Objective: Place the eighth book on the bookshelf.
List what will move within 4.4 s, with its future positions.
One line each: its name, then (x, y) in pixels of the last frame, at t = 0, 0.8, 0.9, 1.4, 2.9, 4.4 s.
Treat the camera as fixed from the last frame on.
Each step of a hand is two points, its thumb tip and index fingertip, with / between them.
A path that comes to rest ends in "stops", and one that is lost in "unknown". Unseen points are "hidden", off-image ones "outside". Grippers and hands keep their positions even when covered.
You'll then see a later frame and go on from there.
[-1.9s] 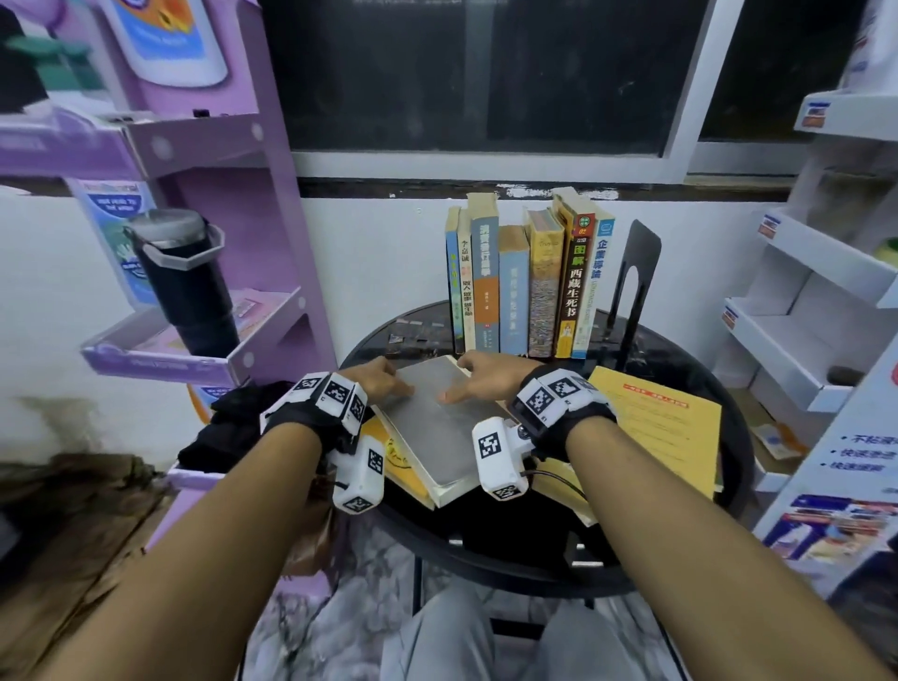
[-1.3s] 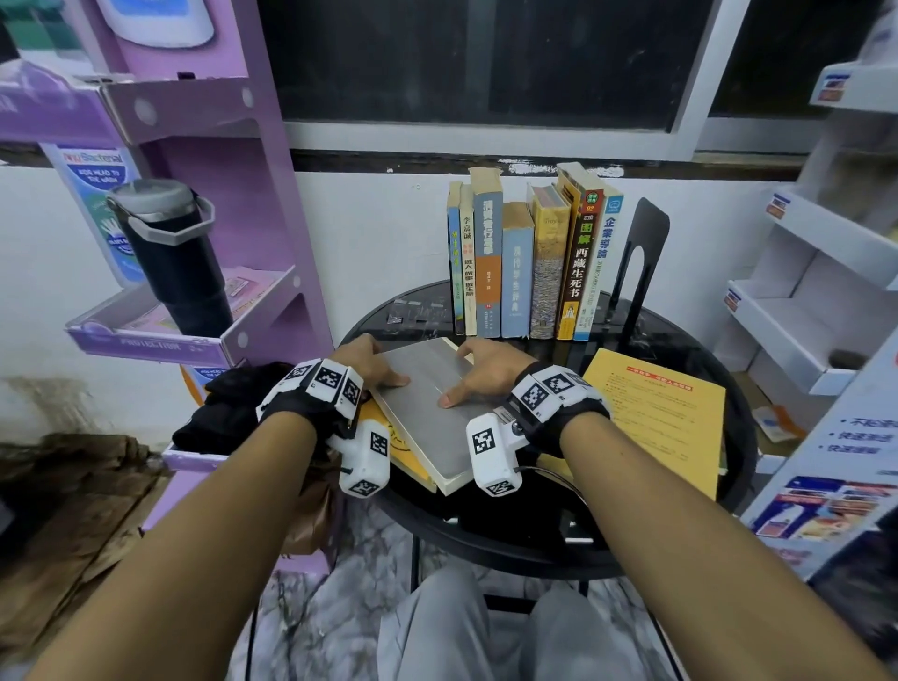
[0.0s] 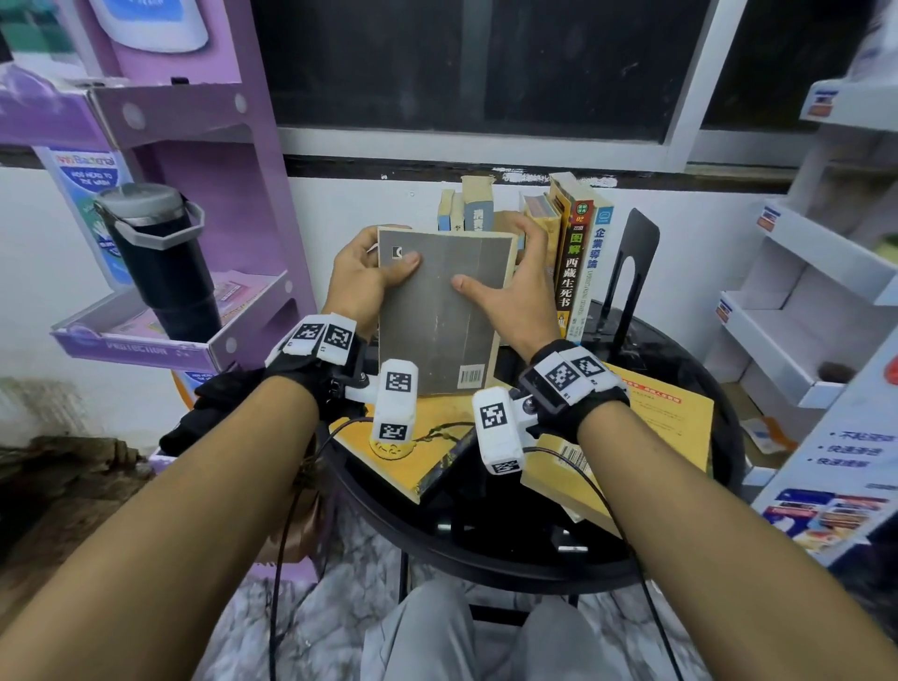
gray paperback book: (442, 312) (500, 322) (521, 319) (633, 309) (619, 264) (602, 278)
left hand: (418, 260)/(409, 236) (481, 248)/(486, 229) (500, 244)/(506, 222) (597, 174)/(598, 177) (599, 215)/(599, 198) (600, 216)/(599, 198)
right hand: (455, 280)/(508, 223) (520, 272)/(515, 238) (539, 268)/(536, 233) (664, 252)/(662, 220) (626, 226)/(627, 207) (593, 272)/(599, 211)

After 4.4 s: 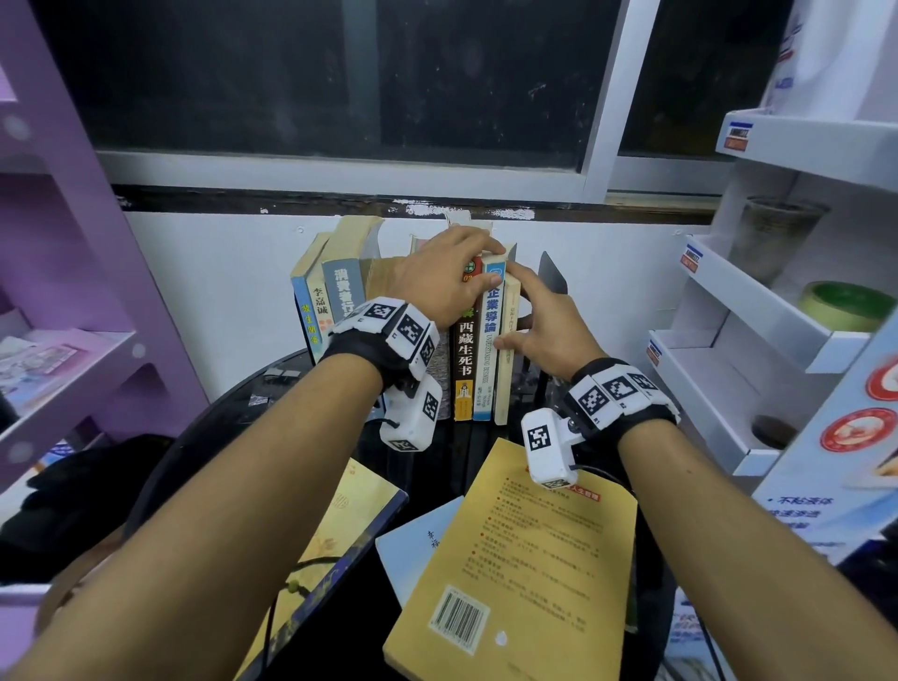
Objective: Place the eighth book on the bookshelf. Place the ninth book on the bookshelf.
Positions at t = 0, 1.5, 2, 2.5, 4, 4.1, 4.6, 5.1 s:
large yellow book with red banner: (522, 573) (522, 573) (522, 573) (514, 565) (532, 520) (531, 507) (539, 439) (542, 441)
left hand: (496, 272)/(497, 248) (494, 259)/(499, 250) (511, 368)/(520, 353) (531, 469)/(492, 434) (544, 424)/(529, 384) (544, 411)/(533, 372) (525, 361)/(520, 306) (523, 350)/(516, 301)
right hand: (494, 338)/(497, 264) (511, 340)/(523, 267) (536, 405)/(551, 363) (561, 487)/(586, 457) (584, 457)/(596, 418) (586, 440)/(599, 399) (613, 356)/(618, 327) (607, 381)/(601, 319)

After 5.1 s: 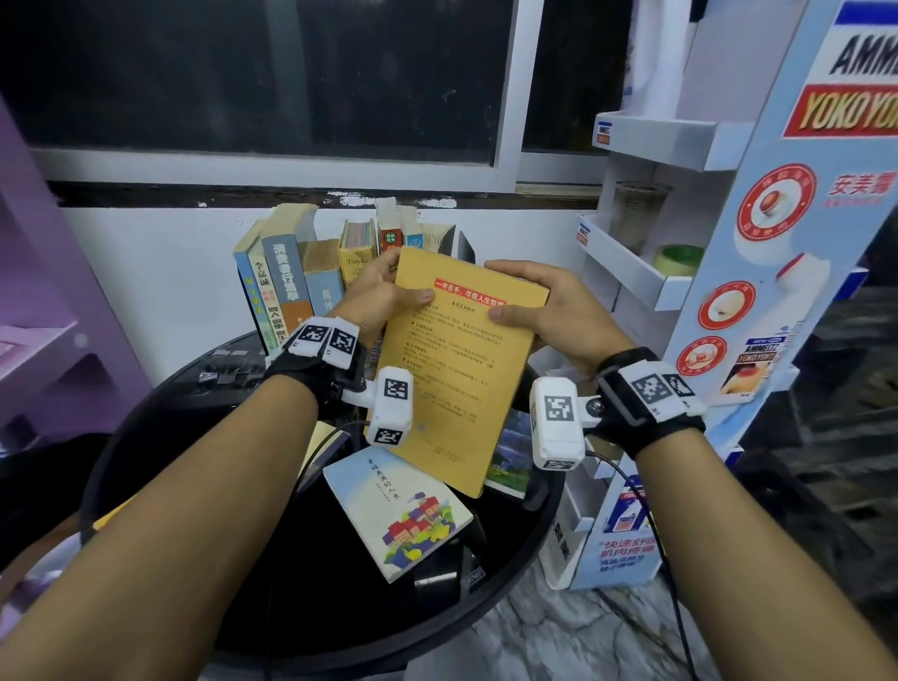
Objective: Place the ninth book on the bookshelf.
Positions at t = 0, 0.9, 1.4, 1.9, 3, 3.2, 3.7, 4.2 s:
large yellow book with red banner: (452, 368) (498, 311) (476, 299) (458, 271) (435, 282) stops
left hand: (433, 299)/(427, 262) (446, 233)/(421, 207) (434, 247)/(412, 218) (435, 252)/(412, 224) (437, 256)/(412, 230) stops
right hand: (490, 311)/(485, 266) (512, 249)/(521, 206) (488, 240)/(496, 203) (466, 226)/(479, 190) (428, 229)/(438, 211) (428, 227)/(433, 211) (430, 224)/(435, 208) (430, 224)/(428, 210)

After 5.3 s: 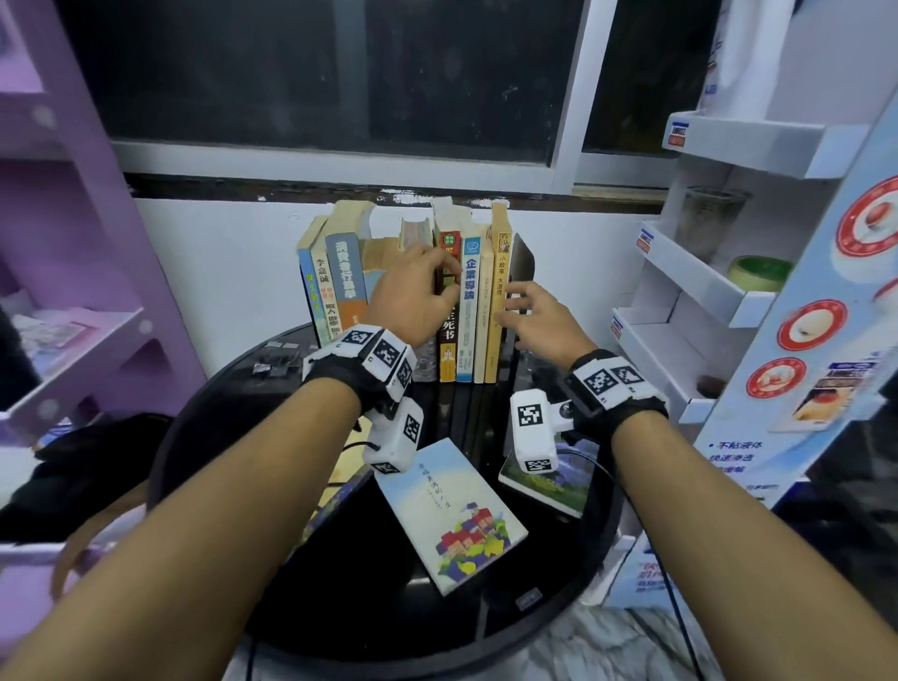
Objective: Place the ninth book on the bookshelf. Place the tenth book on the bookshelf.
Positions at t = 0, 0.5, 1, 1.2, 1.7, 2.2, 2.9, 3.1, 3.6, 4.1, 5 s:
pale blue book with colorful houses: (449, 514) (449, 514) (444, 509) (442, 509) (444, 499) (459, 436) (534, 388) (548, 364) (538, 333) (516, 326) (506, 325)
left hand: (459, 283)/(458, 270) (454, 436)/(446, 403) (426, 512)/(437, 438) (422, 510)/(436, 434) (430, 490)/(428, 427) (451, 392)/(434, 368) (514, 309)/(509, 296) (503, 263)/(504, 250) (529, 224)/(516, 199) (510, 235)/(492, 226) (510, 235)/(493, 223)
right hand: (496, 309)/(502, 286) (452, 448)/(458, 414) (451, 510)/(453, 449) (451, 513)/(455, 457) (452, 503)/(456, 443) (461, 402)/(468, 367) (535, 344)/(536, 345) (544, 326)/(548, 334) (534, 307)/(535, 312) (504, 308)/(507, 298) (497, 338)/(490, 291)

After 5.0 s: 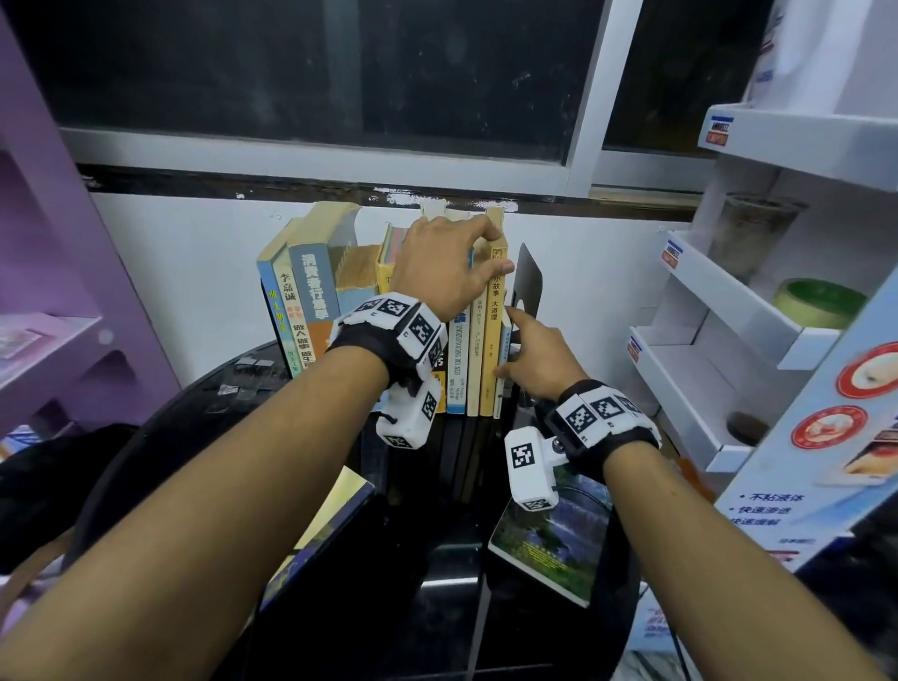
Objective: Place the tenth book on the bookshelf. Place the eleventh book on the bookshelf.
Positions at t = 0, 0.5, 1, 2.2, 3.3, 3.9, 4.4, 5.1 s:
small book with waterfall cover: (554, 536) (554, 536) (554, 536) (554, 536) (575, 554) (565, 517) (566, 477) (540, 400)
left hand: (512, 252)/(493, 236) (512, 253)/(493, 236) (515, 253)/(494, 234) (547, 416)/(545, 400) (553, 499)/(533, 448) (540, 438)/(541, 425) (526, 361)/(524, 336) (506, 272)/(506, 228)
right hand: (494, 369)/(488, 312) (495, 372)/(490, 310) (490, 368)/(495, 309) (562, 486)/(582, 451) (560, 534)/(586, 472) (561, 448)/(566, 434) (563, 411)/(561, 390) (544, 365)/(544, 347)

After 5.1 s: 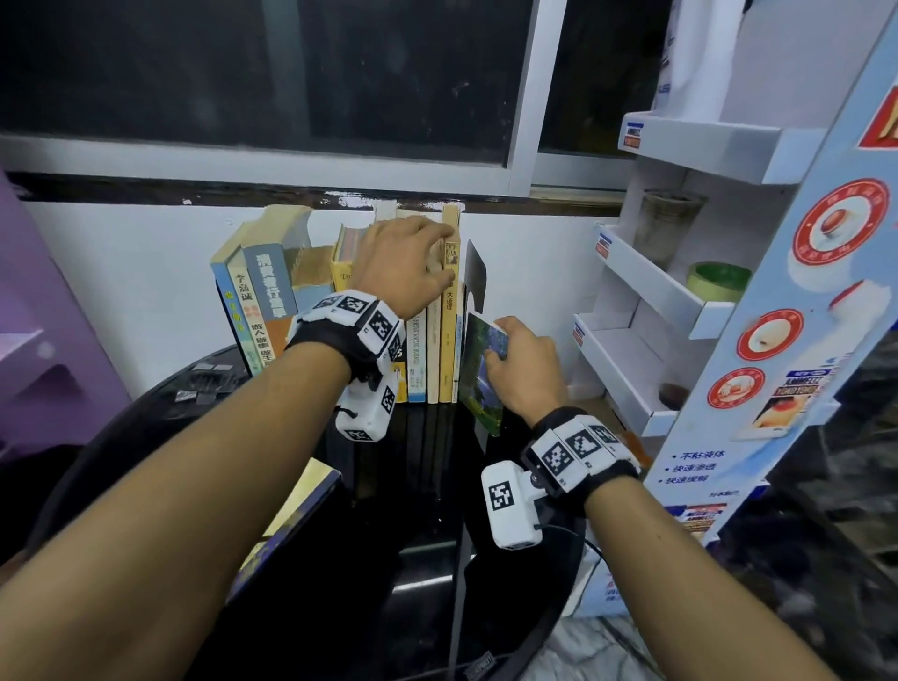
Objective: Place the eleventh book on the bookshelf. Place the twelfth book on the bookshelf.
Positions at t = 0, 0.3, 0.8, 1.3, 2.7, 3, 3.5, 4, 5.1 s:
small book with waterfall cover: (484, 372) (473, 368) (467, 361) (464, 360) (463, 362) (463, 361) (461, 367) stops
orange-yellow book with gold medallion: (292, 517) (292, 517) (292, 517) (292, 517) (292, 517) (292, 517) (292, 517) (292, 517) (229, 526)
left hand: (452, 264)/(450, 224) (449, 263)/(438, 232) (448, 265)/(436, 235) (448, 263)/(434, 232) (449, 262)/(438, 230) (442, 257)/(444, 229) (399, 288)/(408, 263) (280, 421)/(277, 385) (200, 562)/(189, 469)
right hand: (492, 347)/(492, 331) (474, 344)/(473, 326) (457, 356)/(457, 317) (456, 360)/(453, 317) (461, 359)/(456, 331) (457, 362)/(459, 335) (453, 369)/(461, 351) (324, 446)/(358, 407) (243, 541)/(316, 467)

